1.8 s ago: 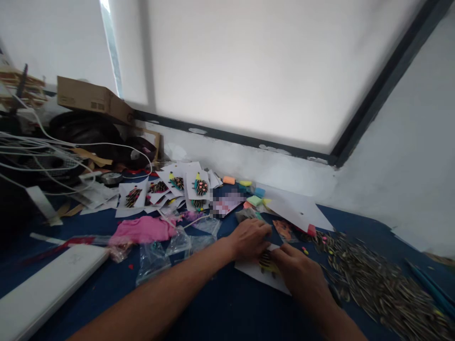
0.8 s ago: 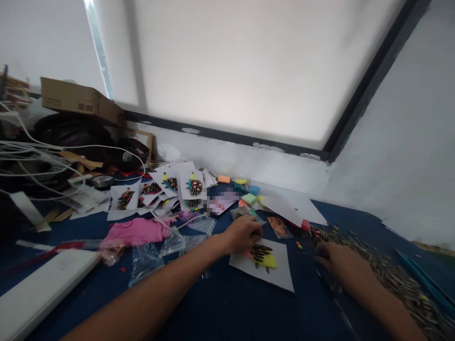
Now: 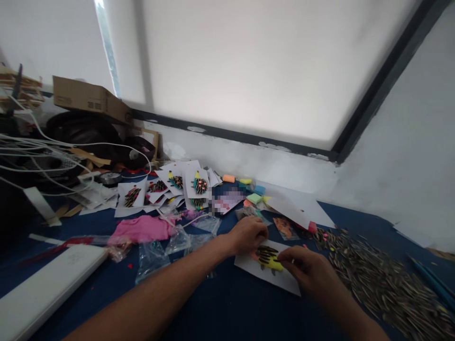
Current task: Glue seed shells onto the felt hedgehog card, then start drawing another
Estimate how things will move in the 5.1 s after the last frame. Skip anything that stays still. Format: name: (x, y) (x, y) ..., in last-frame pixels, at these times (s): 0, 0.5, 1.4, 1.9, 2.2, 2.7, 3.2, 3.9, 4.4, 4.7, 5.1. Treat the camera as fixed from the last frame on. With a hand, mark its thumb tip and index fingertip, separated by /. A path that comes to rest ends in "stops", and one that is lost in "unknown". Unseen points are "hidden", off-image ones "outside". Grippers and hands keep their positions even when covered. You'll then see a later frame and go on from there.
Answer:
striped sunflower seed shell: hidden hidden hidden hidden hidden (305, 250) (301, 258) (271, 258) (271, 256) hidden hidden
left hand: (263, 236)/(264, 240) (262, 237)/(265, 241) (263, 237)/(265, 241) (263, 237)/(265, 242) (264, 237)/(265, 241) (264, 237)/(265, 241) (263, 236)/(264, 240) (267, 237)/(265, 240) (276, 241)/(266, 239) (276, 243)/(267, 238) (278, 246)/(269, 238)
right hand: (282, 258)/(277, 262) (281, 256)/(276, 261) (276, 253)/(274, 266) (332, 262)/(332, 269) (339, 266)/(334, 271) (303, 253)/(304, 258) (306, 258)/(300, 262) (279, 258)/(273, 264) (278, 257)/(275, 267) (280, 260)/(273, 266) (279, 261)/(270, 264)

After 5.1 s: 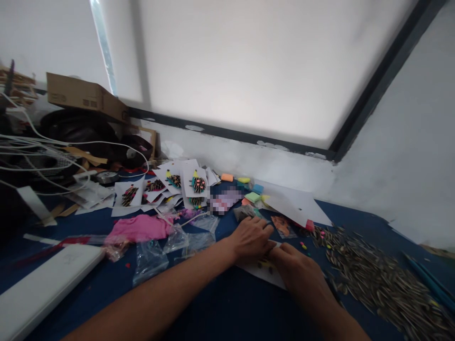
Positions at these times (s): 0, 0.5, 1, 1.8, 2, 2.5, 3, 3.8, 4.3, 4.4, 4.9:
white card with yellow felt hedgehog: (264, 266) (266, 261) (268, 259) (265, 256) stops
striped sunflower seed shell: hidden hidden hidden hidden hidden hidden (290, 254) (291, 253) (274, 258) (272, 258) (270, 256)
left hand: (275, 244)/(267, 236) (264, 232)/(264, 235) (257, 232)/(256, 233) (257, 238)/(259, 234) (259, 234)/(260, 235) stops
right hand: (277, 259)/(268, 262) (310, 252)/(312, 262) (345, 274)/(343, 281) (335, 270)/(333, 275) (333, 270)/(333, 277) (331, 263)/(329, 267) (293, 257)/(287, 256) (292, 251)/(292, 259) (278, 258)/(275, 263) (277, 257)/(274, 264) (274, 256)/(271, 263)

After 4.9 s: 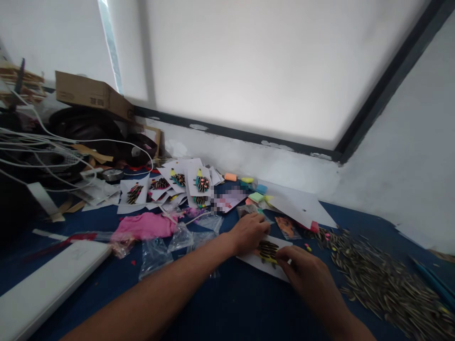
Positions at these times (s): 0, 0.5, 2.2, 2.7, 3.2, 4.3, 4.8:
striped sunflower seed shell: hidden hidden hidden hidden hidden (285, 262) (274, 259)
right hand: (279, 257)/(276, 264) (277, 254)/(274, 263) (348, 289)/(346, 296) (330, 258)/(329, 265) unknown

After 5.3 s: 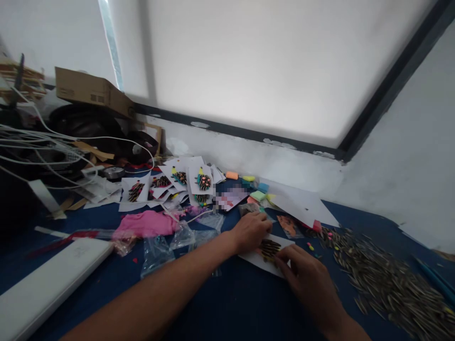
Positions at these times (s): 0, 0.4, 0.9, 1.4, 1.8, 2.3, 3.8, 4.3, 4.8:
striped sunflower seed shell: hidden hidden hidden hidden (321, 256) (299, 248) (281, 248) stops
left hand: (266, 232)/(268, 233) (265, 232)/(268, 233) (266, 233)/(268, 234) (265, 235)/(268, 234) (266, 232)/(268, 235) (266, 233)/(267, 235) (263, 232)/(271, 237) (264, 234)/(275, 239) (264, 238)/(278, 245)

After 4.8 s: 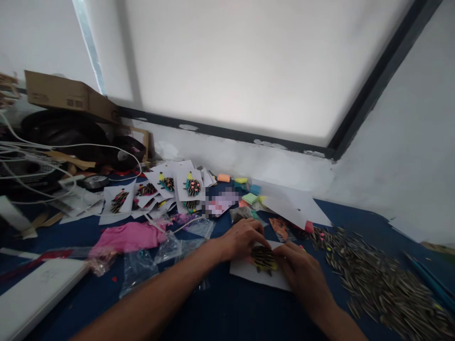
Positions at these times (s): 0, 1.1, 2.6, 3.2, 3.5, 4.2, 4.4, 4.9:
striped sunflower seed shell: hidden hidden (317, 243) (291, 263) (278, 256) (275, 254) stops
left hand: (256, 242)/(270, 249) (258, 239)/(268, 240) (254, 232)/(255, 236) stops
right hand: (276, 252)/(271, 261) (330, 258)/(323, 262) (317, 245)/(312, 247) (296, 261)/(294, 268) (285, 256)/(279, 260) (282, 255)/(275, 258) stops

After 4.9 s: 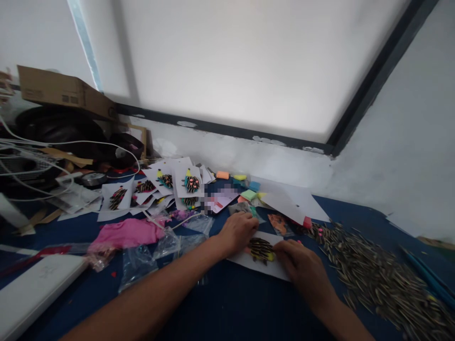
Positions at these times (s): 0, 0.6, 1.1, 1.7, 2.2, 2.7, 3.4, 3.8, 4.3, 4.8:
striped sunflower seed shell: hidden hidden hidden hidden hidden (310, 250) (282, 255) (286, 260) (284, 254) (274, 253)
right hand: (278, 248)/(271, 254) (278, 249)/(276, 255) (288, 253)/(268, 245) (312, 252)/(310, 258) (333, 282)/(329, 284) (314, 251)/(307, 251) (288, 255)/(279, 256) (291, 259)/(287, 265) (288, 256)/(287, 264) (278, 254)/(275, 259)

